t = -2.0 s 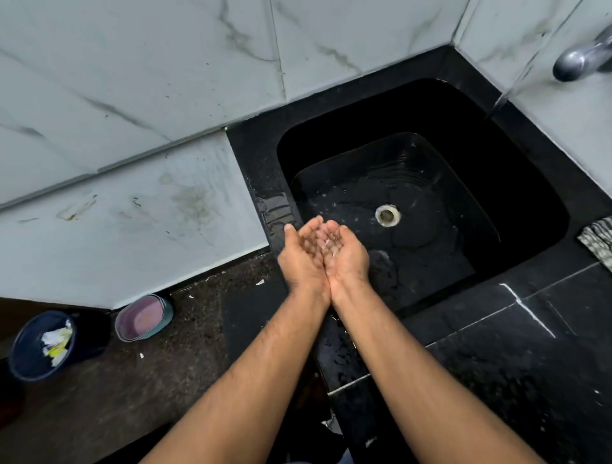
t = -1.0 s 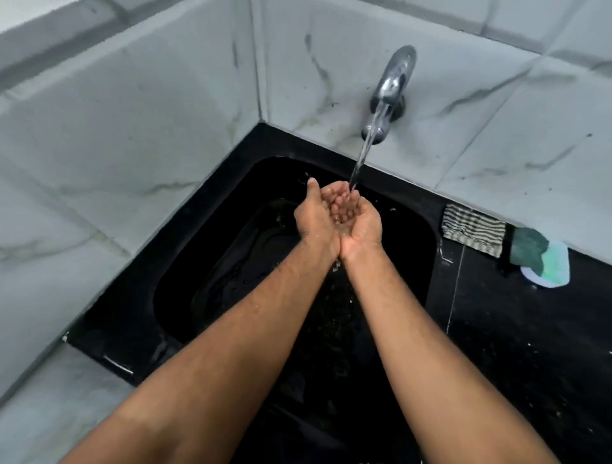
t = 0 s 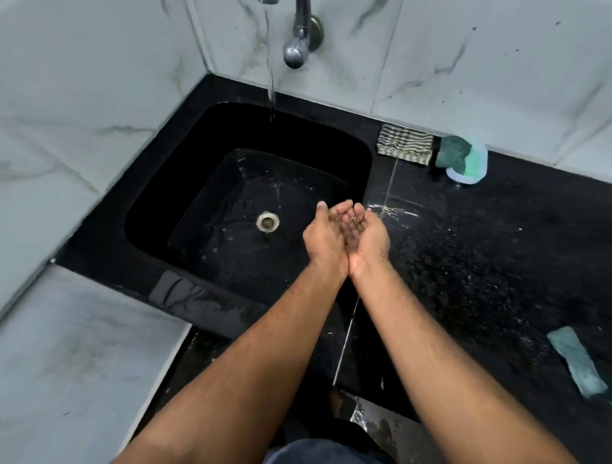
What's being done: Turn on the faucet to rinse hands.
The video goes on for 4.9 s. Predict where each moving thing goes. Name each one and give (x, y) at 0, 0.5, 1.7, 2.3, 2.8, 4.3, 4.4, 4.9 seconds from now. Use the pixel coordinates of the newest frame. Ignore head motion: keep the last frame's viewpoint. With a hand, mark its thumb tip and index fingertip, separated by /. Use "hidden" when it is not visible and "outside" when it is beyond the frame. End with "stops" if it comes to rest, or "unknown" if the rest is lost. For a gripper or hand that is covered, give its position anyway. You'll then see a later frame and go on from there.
left hand: (325, 207)/(353, 211) (226, 223)/(253, 223) (262, 101)/(280, 104) (269, 77)/(284, 77) (268, 89)/(281, 90) (269, 104)/(282, 106) (277, 110)/(286, 112) (333, 130)/(339, 135)
right hand: (359, 214)/(350, 210) (260, 224)/(250, 224) (287, 107)/(273, 101) (282, 81)/(272, 77) (294, 33)/(305, 59) (304, 59)/(289, 58) (305, 63)/(289, 68) (370, 145)/(365, 145)

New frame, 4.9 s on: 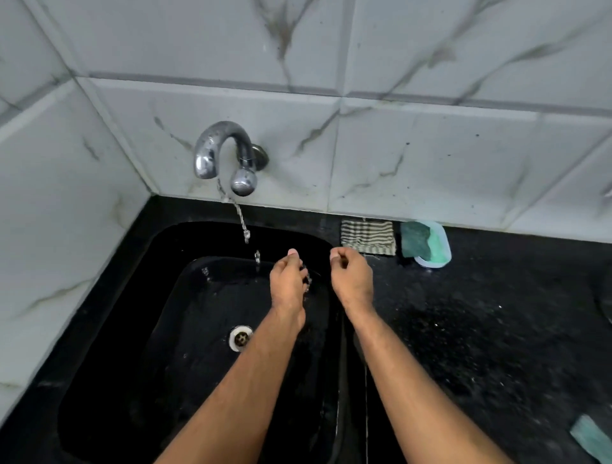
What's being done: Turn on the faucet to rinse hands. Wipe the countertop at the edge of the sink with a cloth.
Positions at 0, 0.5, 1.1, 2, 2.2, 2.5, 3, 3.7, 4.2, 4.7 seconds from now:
black and white checkered cloth: (368, 236) (362, 235) (332, 284) (355, 306) (368, 317) (361, 312) (406, 280) (387, 300) (384, 280) (366, 235)
left hand: (294, 250)/(302, 255) (331, 267)/(336, 267) (309, 257)/(341, 271) (288, 279)/(335, 293) (322, 276)/(341, 288) (364, 283)/(369, 288) (433, 290)/(434, 284) (356, 294)/(348, 294) (365, 264)/(365, 265) (352, 227)/(346, 226)
right hand: (335, 255)/(330, 253) (365, 250)/(363, 238) (336, 278)/(337, 278) (387, 257)/(380, 272) (361, 275)/(357, 288) (376, 264)/(370, 263) (463, 279)/(410, 270) (377, 317)/(370, 299) (349, 298)/(358, 262) (346, 251)/(350, 224)

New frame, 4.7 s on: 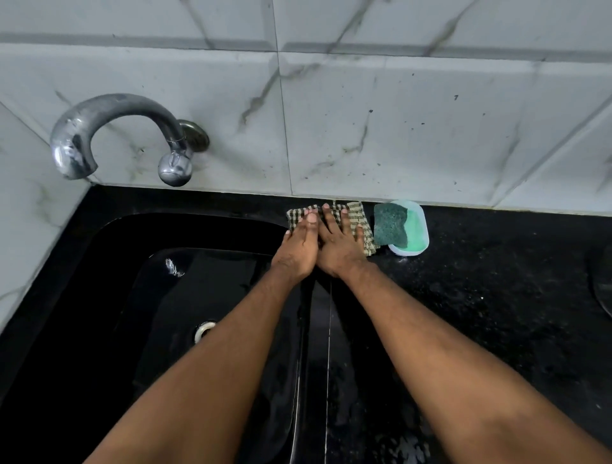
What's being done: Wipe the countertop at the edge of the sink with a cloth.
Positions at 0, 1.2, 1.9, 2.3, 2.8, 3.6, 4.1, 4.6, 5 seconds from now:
black and white checkered cloth: (335, 222) (335, 243) (348, 317) (349, 395) outside outside outside outside outside
left hand: (314, 216)/(312, 212) (332, 262)/(325, 235) (342, 343)/(335, 307) (337, 428)/(334, 379) outside outside outside outside outside
right hand: (312, 242)/(316, 210) (338, 260)/(343, 238) (351, 341)/(353, 308) (350, 424)/(355, 382) outside outside outside outside outside

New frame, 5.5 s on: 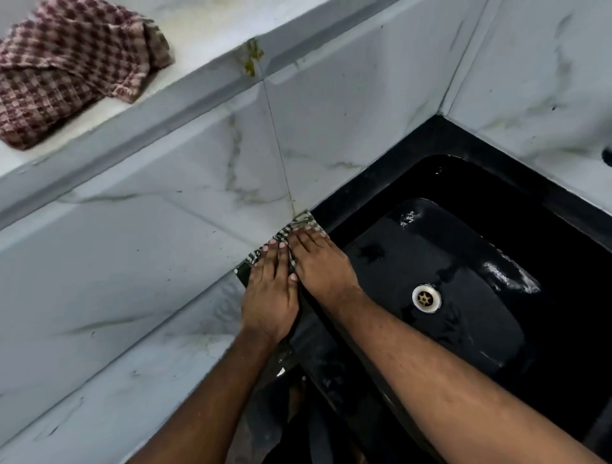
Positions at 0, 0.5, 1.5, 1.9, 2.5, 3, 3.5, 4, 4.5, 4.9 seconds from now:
black and white checkered cloth: (285, 239) (314, 217) (360, 179) (381, 164) (424, 133) (434, 124) (452, 129) (498, 161) (568, 201) outside
left hand: (292, 273)/(281, 246) (317, 259)/(308, 222) (357, 222)/(353, 187) (378, 205)/(372, 170) (420, 173)/(413, 140) (430, 162)/(429, 129) (455, 157)/(450, 132) (497, 184)/(500, 158) (561, 225)/(570, 198) outside
right hand: (301, 263)/(298, 233) (321, 239)/(322, 214) (365, 197)/(365, 178) (380, 178)/(385, 161) (417, 150)/(422, 134) (434, 137)/(437, 124) (460, 157)/(460, 132) (511, 189)/(503, 174) (574, 232)/(576, 204) outside

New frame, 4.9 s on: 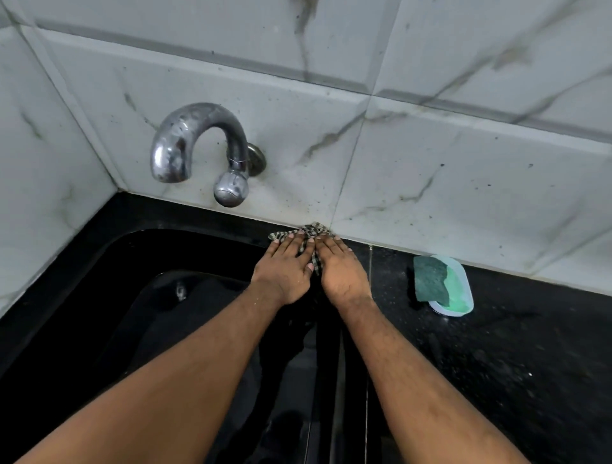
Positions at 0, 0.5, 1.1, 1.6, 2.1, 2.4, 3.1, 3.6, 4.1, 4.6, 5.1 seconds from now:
black and white checkered cloth: (308, 239) (367, 264) (384, 371) outside outside outside outside outside (39, 268) (128, 216) (202, 221)
left hand: (310, 261)/(311, 234) (362, 287)/(365, 259) (376, 405)/(380, 362) outside outside outside outside outside (47, 305)/(30, 273) (120, 242)/(117, 216) (193, 236)/(194, 210)
right hand: (323, 260)/(318, 235) (373, 294)/(378, 268) (389, 411)/(395, 380) outside outside outside outside outside (61, 277)/(63, 273) (153, 217)/(146, 209) (220, 231)/(213, 218)

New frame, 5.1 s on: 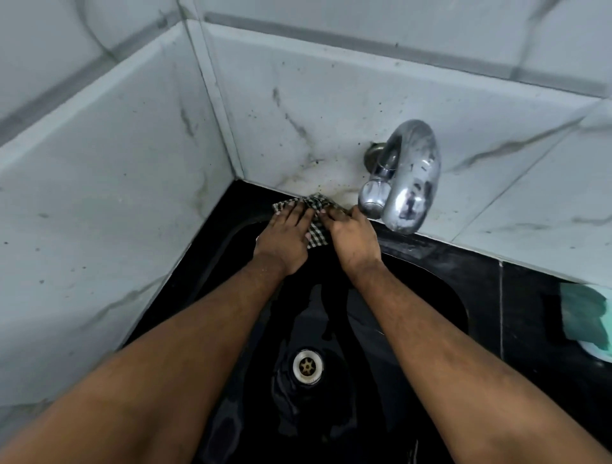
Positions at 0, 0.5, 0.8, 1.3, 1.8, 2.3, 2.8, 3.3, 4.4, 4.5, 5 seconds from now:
black and white checkered cloth: (315, 217) (420, 249) (476, 270) (511, 347) outside outside outside outside outside outside outside
left hand: (306, 233)/(306, 205) (408, 265)/(416, 238) (462, 288)/(472, 260) (487, 373)/(499, 337) outside outside outside outside outside outside outside
right hand: (333, 230)/(325, 214) (446, 271)/(435, 245) (509, 300)/(499, 273) (534, 390)/(529, 357) outside outside outside outside outside outside outside

